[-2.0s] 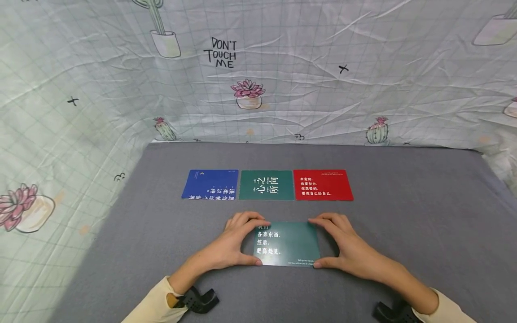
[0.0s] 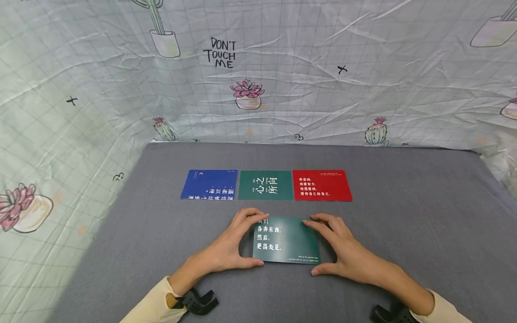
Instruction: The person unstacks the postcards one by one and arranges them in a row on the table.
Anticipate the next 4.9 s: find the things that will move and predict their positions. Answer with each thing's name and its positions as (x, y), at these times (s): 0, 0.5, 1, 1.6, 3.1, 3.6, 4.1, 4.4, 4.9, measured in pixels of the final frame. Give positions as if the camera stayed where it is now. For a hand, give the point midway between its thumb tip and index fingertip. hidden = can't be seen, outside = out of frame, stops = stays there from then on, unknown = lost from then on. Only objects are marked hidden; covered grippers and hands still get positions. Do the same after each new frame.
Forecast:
dark green postcard with lines of white text: (287, 240) (289, 238) (300, 228) (325, 215) (375, 188) (381, 186) stops
left hand: (264, 240) (266, 239) (276, 232) (298, 215) (352, 186) (358, 184) stops
right hand: (305, 248) (309, 243) (323, 234) (349, 220) (396, 192) stops

